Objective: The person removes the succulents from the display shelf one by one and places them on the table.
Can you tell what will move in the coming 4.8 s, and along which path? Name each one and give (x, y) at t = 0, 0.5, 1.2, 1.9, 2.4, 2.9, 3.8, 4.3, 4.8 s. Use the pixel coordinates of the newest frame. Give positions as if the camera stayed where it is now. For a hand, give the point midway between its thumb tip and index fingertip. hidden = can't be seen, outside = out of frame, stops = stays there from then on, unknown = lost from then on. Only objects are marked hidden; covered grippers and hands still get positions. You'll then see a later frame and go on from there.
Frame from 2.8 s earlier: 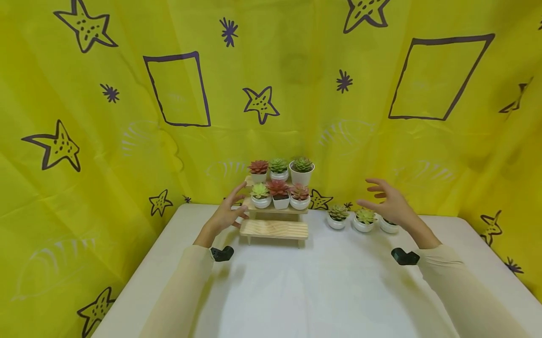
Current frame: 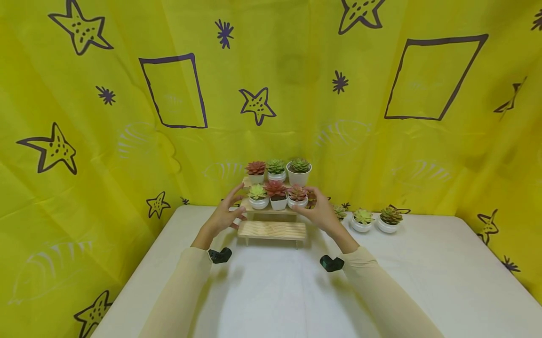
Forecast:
pink succulent in round white pot: (297, 197) (298, 198) (307, 200) (318, 219) (330, 231) (335, 238) stops
right hand: (301, 198) (302, 198) (312, 202) (322, 221) (335, 233) (340, 241) stops

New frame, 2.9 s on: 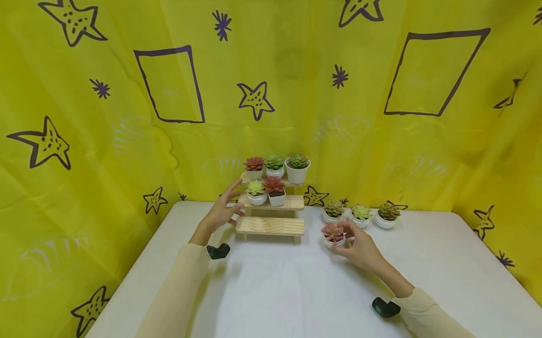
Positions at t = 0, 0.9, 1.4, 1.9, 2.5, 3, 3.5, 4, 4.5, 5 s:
right hand: (338, 237) (341, 239) (341, 239) (341, 239) (342, 234) (344, 224) (338, 214) (322, 204) (303, 198) (290, 194)

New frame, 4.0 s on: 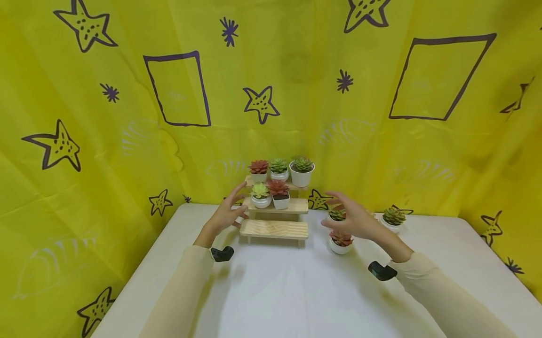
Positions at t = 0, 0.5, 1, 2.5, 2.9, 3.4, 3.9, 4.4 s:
right hand: (327, 207) (308, 201) (294, 197) (284, 196) (285, 197) (287, 199) (290, 199) (292, 198)

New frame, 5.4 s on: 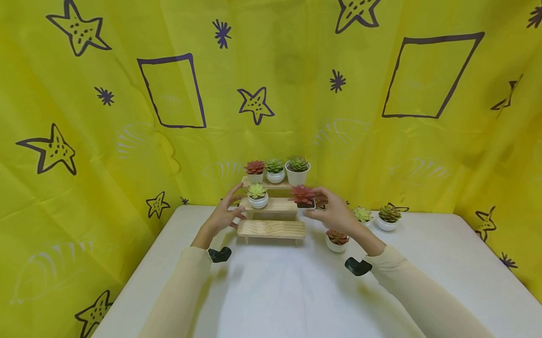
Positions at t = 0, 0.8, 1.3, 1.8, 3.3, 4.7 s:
red succulent in square white pot: (304, 200) (340, 210) (360, 216) (368, 222) (368, 235) (367, 237)
right hand: (310, 204) (347, 214) (365, 220) (374, 226) (373, 239) (382, 221)

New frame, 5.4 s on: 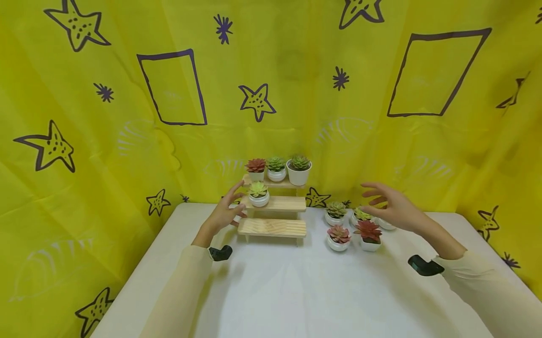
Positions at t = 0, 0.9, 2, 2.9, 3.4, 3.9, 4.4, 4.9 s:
light green succulent in round white pot: (259, 194) (259, 194) (259, 194) (259, 194) (258, 194) (258, 195) (264, 195) (280, 200)
right hand: (365, 197) (311, 195) (268, 195) (264, 193) (264, 193) (264, 194) (268, 196) (285, 200)

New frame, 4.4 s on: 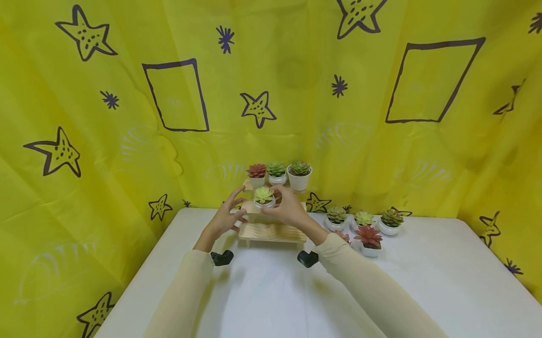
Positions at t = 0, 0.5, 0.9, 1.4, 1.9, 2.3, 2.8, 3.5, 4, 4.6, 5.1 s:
light green succulent in round white pot: (264, 199) (281, 204) (301, 209) (329, 215) (364, 218) (388, 220) (402, 228) (400, 242) stops
right hand: (268, 200) (286, 204) (306, 210) (335, 216) (371, 217) (394, 221) (407, 230) (405, 243) stops

